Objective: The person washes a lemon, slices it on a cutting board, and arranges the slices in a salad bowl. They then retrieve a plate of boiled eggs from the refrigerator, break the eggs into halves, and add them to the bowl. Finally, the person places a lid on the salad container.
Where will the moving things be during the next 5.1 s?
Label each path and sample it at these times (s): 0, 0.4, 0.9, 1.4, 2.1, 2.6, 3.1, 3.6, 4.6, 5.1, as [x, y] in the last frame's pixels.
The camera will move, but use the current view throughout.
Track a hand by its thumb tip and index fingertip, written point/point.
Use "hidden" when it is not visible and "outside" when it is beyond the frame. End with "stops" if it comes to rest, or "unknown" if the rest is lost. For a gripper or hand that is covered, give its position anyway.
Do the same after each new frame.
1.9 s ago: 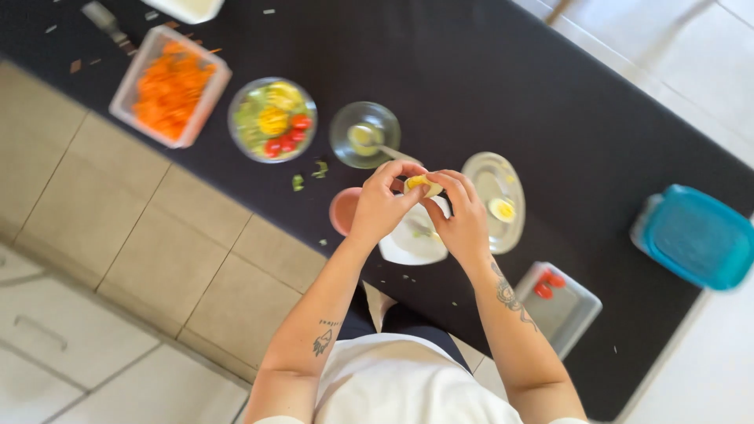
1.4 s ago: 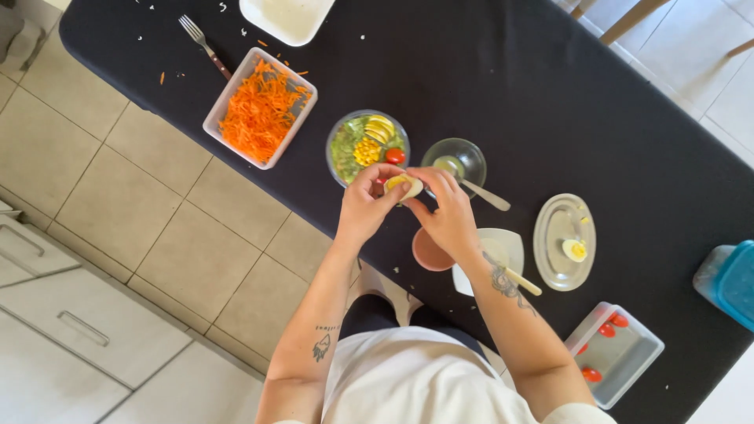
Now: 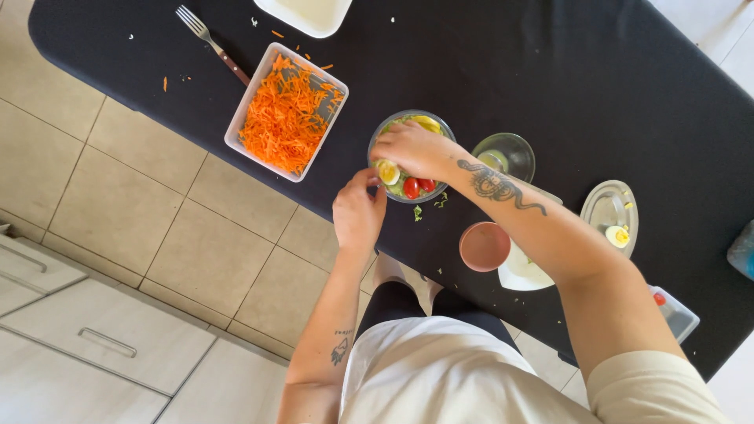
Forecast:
boiled egg half: [617, 237] [617, 237] [617, 237] [617, 237] [626, 242] [543, 222] [402, 137] stops
left hand: [380, 189]/[376, 173] [376, 191]/[370, 171] [435, 239]/[429, 236] [624, 285]/[636, 266] [614, 244]/[631, 234] [536, 232]/[552, 210] [386, 140]/[407, 125] [385, 137]/[408, 125] [391, 157]/[403, 122] [385, 171]/[388, 157]
right hand: [399, 165]/[375, 158] [404, 161]/[366, 146] [598, 170]/[606, 152] [661, 281]/[677, 272] [626, 263]/[638, 250] [554, 259]/[565, 226] [404, 182]/[416, 149] [392, 179]/[411, 155] [401, 188]/[409, 159] [408, 187]/[418, 178]

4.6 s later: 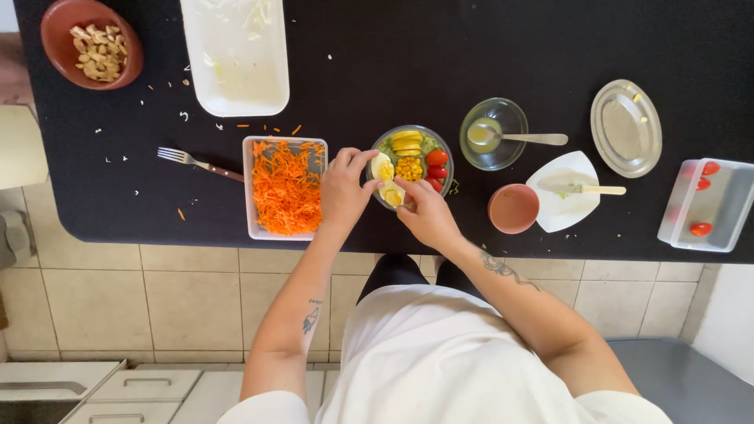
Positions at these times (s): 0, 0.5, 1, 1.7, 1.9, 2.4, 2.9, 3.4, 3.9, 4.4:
left hand: [380, 186]/[375, 154] [381, 202]/[377, 190] [385, 201]/[378, 189] [384, 197]/[379, 191] [377, 185]/[373, 175] [374, 178]/[373, 156] [367, 198]/[375, 188] [365, 200]/[376, 189] [365, 210]/[388, 187] [365, 207]/[385, 191]
right hand: [402, 209]/[397, 180] [408, 204]/[412, 194] [404, 204]/[404, 183] [409, 194]/[393, 182] [416, 190]/[411, 180] [411, 196]/[414, 191] [380, 189]/[393, 174] [396, 183]/[402, 166] [422, 184]/[422, 172] [438, 193]/[438, 177]

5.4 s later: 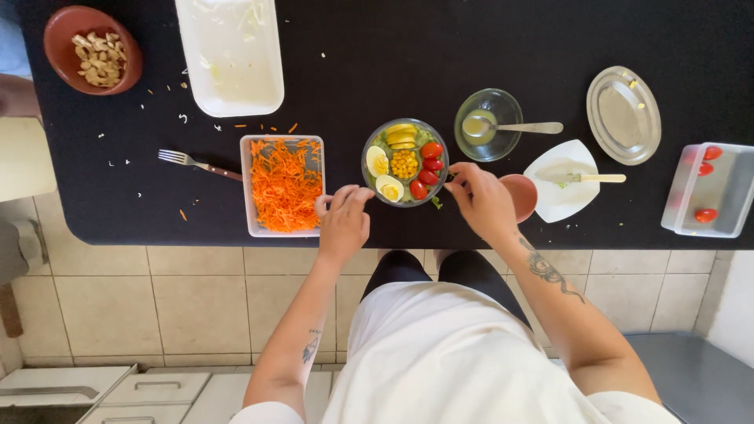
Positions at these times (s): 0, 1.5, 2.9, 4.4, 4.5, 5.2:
left hand: [358, 213]/[371, 195] [435, 211]/[418, 210] [404, 248]/[391, 229] [447, 319]/[443, 325] [457, 315]/[451, 319] [497, 269]/[478, 252]
right hand: [448, 187]/[452, 174] [449, 183]/[457, 166] [444, 243]/[426, 234] unknown

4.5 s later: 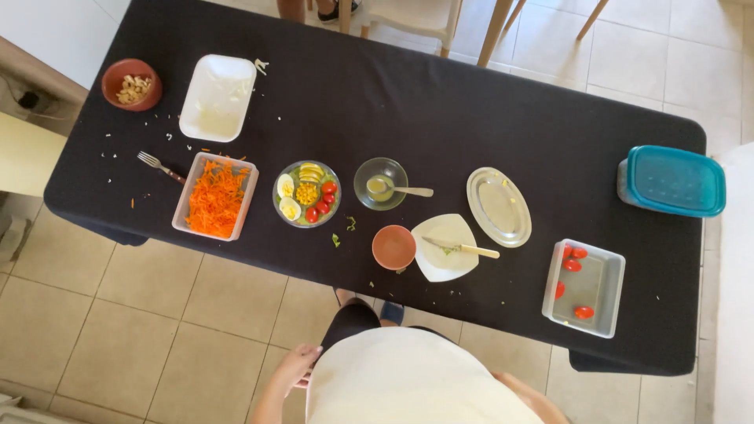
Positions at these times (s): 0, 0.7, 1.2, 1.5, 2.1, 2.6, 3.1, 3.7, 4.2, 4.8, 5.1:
round clear plastic lid with sticker: hidden hidden hidden hidden hidden hidden [273, 57] [271, 85] [240, 143] [273, 188] [273, 188]
left hand: [321, 347]/[321, 358] [362, 302]/[354, 289] [341, 331]/[330, 332] [328, 355]/[320, 374] [310, 372]/[310, 379] [245, 356]/[249, 354] [213, 310]/[220, 310] [263, 117]/[270, 122] [238, 178]/[252, 177] [272, 223]/[265, 207] [273, 224]/[261, 201]

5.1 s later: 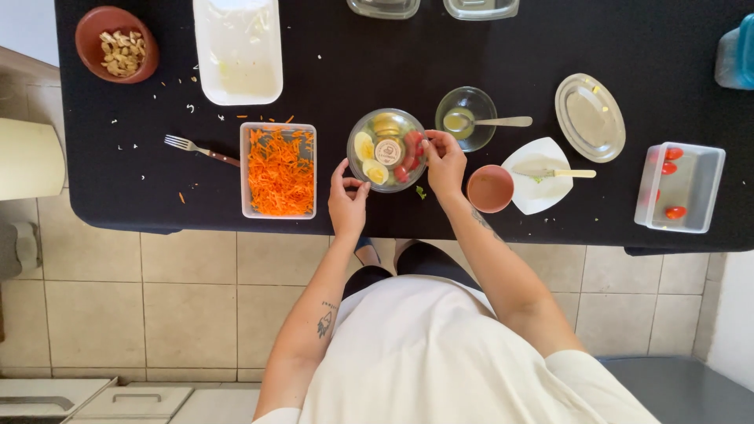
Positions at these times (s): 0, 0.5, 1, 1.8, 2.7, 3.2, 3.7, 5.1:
round clear plastic lid with sticker: [386, 151] [387, 146] [388, 145] [386, 127] [380, 125] [380, 127] [384, 136] [371, 137]
left hand: [366, 186]/[344, 161] [367, 182]/[346, 158] [367, 181]/[352, 161] [371, 177]/[353, 162] [360, 116]/[355, 125] [363, 110]/[362, 106] [349, 139]/[352, 129] [345, 166]/[335, 154]
right hand: [424, 142]/[426, 132] [426, 141]/[428, 130] [425, 136]/[422, 122] [402, 104]/[401, 108] [395, 101]/[399, 102] [396, 102]/[400, 104] [407, 106]/[403, 105] [431, 145]/[433, 130]

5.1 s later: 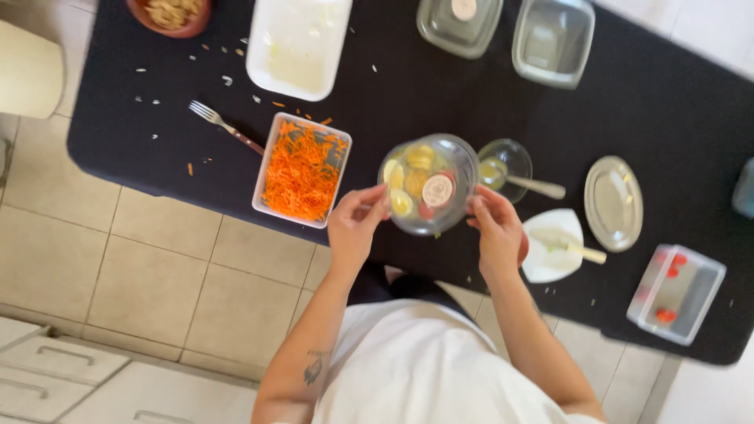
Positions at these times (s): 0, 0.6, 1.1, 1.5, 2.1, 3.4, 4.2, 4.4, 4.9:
round clear plastic lid with sticker: [434, 186] outside outside outside outside [402, 230] [424, 184] stops
left hand: [389, 201]/[382, 185] outside outside outside outside [329, 273]/[324, 245] [382, 198]/[379, 176] [384, 203]/[374, 178] [395, 209]/[381, 176]
right hand: [475, 201]/[480, 186] [273, 395]/[256, 367] outside outside outside [464, 254]/[470, 239] [458, 205]/[463, 203] [452, 200]/[458, 198] [454, 195]/[467, 183]

